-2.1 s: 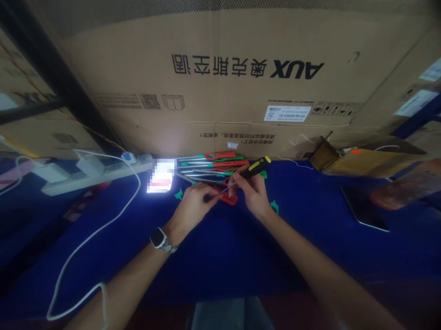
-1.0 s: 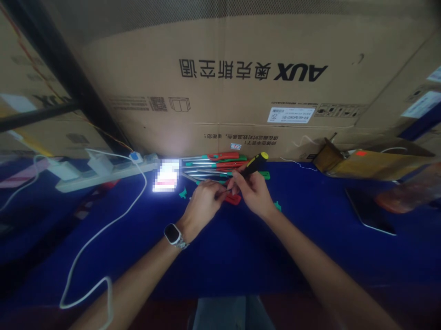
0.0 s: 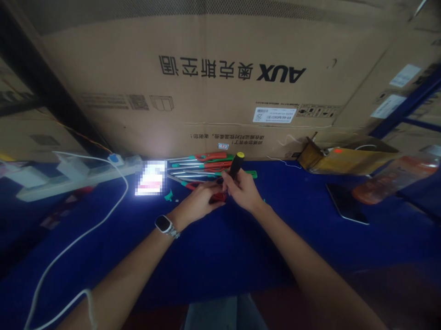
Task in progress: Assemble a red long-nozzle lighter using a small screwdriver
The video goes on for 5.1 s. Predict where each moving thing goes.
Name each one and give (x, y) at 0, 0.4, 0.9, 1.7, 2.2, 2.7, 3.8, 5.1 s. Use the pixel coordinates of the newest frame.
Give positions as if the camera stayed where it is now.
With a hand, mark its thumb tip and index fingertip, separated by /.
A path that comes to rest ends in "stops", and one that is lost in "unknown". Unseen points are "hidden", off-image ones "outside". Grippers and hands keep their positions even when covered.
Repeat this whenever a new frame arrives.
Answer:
black and yellow screwdriver: (234, 171) (236, 171) (245, 169) (245, 169) (241, 170) (234, 170) (227, 168) (225, 168)
left hand: (224, 203)/(229, 195) (224, 203)/(228, 194) (223, 192)/(224, 193) (218, 194)/(220, 195) (219, 195)/(221, 196) (221, 204)/(224, 193) (221, 202)/(224, 196) (226, 187)/(227, 188)
right hand: (221, 173)/(225, 177) (223, 173)/(226, 178) (232, 169)/(233, 173) (232, 169)/(233, 174) (227, 170)/(230, 176) (221, 173)/(225, 177) (220, 176)/(219, 178) (222, 177)/(224, 175)

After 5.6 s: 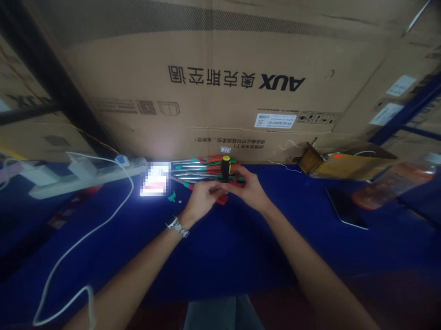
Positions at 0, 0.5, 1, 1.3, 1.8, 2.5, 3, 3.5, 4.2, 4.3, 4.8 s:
black and yellow screwdriver: (225, 171) (233, 172) (231, 171) (232, 171) (228, 170) (232, 171) (229, 172) (231, 172) (228, 173) (229, 172) (238, 192)
left hand: (227, 188)/(227, 193) (234, 191)/(228, 188) (229, 190)/(231, 195) (233, 191)/(228, 189) (229, 189)/(231, 194) (223, 205)/(228, 197) (224, 205)/(227, 198) (223, 205)/(228, 197) (223, 205)/(227, 198) (223, 205)/(227, 197) (211, 197)/(226, 190)
right hand: (221, 185)/(226, 175) (222, 179)/(229, 179) (226, 180)/(222, 176) (222, 180)/(234, 180) (225, 181)/(222, 179) (219, 177)/(221, 177) (216, 181)/(226, 180) (225, 181)/(223, 181) (220, 185)/(228, 184) (218, 183)/(231, 182) (231, 192)/(238, 196)

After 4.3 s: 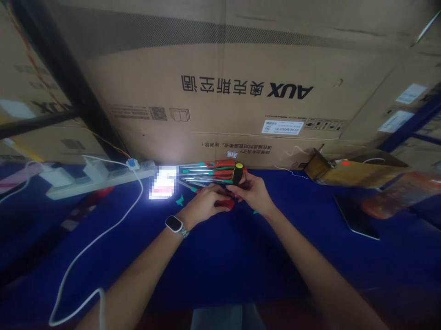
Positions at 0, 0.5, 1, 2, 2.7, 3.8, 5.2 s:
black and yellow screwdriver: (237, 177) (245, 198) (233, 215) (230, 210) stops
red long-nozzle lighter: (223, 203) (224, 198) (233, 196) (239, 202) stops
red long-nozzle lighter: hidden (227, 172) (213, 165) (229, 172) (227, 171) (227, 171) (223, 170)
green long-nozzle lighter: (247, 183) (247, 183) (247, 183) (247, 183) (244, 190) (229, 189) (231, 191)
left hand: (230, 210)/(235, 202) (219, 201)/(233, 194) (221, 181)/(243, 167) (221, 172)/(229, 171) (209, 191)/(213, 189) (209, 191)/(213, 189) (209, 174)/(214, 172)
right hand: (228, 188)/(240, 188) (239, 197)/(246, 201) (224, 202)/(229, 195) (237, 178)/(235, 175) (254, 198)/(250, 189) (242, 192)/(237, 189) (237, 172)/(233, 165)

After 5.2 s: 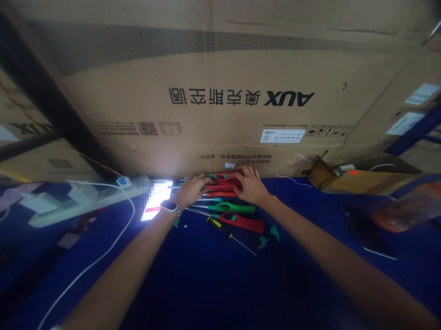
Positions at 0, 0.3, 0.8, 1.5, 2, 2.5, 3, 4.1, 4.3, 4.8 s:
red long-nozzle lighter: (220, 184) (221, 183) (225, 186) (232, 188) (226, 185) stops
small green plastic trigger piece: (263, 242) (263, 242) (263, 242) (263, 242) (263, 242) (267, 249) (229, 227) hidden hidden hidden
small green plastic trigger piece: (274, 232) (274, 232) (274, 232) (274, 232) (274, 232) (273, 234) (251, 228) (201, 221) (201, 220) (204, 222)
left hand: (206, 188)/(212, 185) (206, 183)/(212, 183) (210, 186)/(215, 173) (208, 195)/(211, 189) (213, 202)/(216, 201) (261, 253)/(257, 245) (222, 228)/(220, 229) (186, 226)/(191, 228) (188, 223)/(193, 227) (209, 205)/(211, 207)
right hand: (235, 185)/(231, 177) (230, 189)/(226, 177) (226, 193)/(224, 187) (234, 194)/(231, 190) (237, 190)/(232, 184) (275, 240)/(266, 230) (253, 234)/(248, 227) (201, 224)/(196, 222) (205, 223)/(199, 217) (232, 212)/(230, 204)

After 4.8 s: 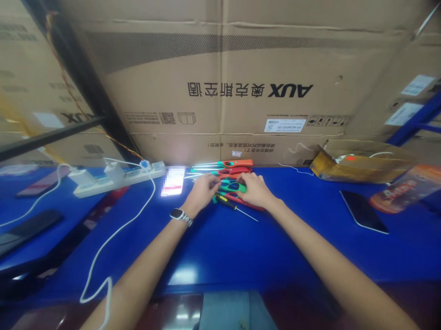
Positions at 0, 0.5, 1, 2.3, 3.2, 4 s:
green long-nozzle lighter: (234, 186) (236, 180) (237, 177) (234, 188) (252, 194) (254, 210)
left hand: (218, 184)/(220, 186) (221, 182)/(222, 185) (230, 170)/(230, 171) (219, 157)/(226, 170) (171, 158)/(178, 162) (198, 150)/(206, 160)
right hand: (239, 191)/(237, 186) (240, 181)/(242, 183) (236, 182)/(233, 180) (229, 179)/(231, 189) (249, 190)/(254, 199) (228, 191)/(223, 194)

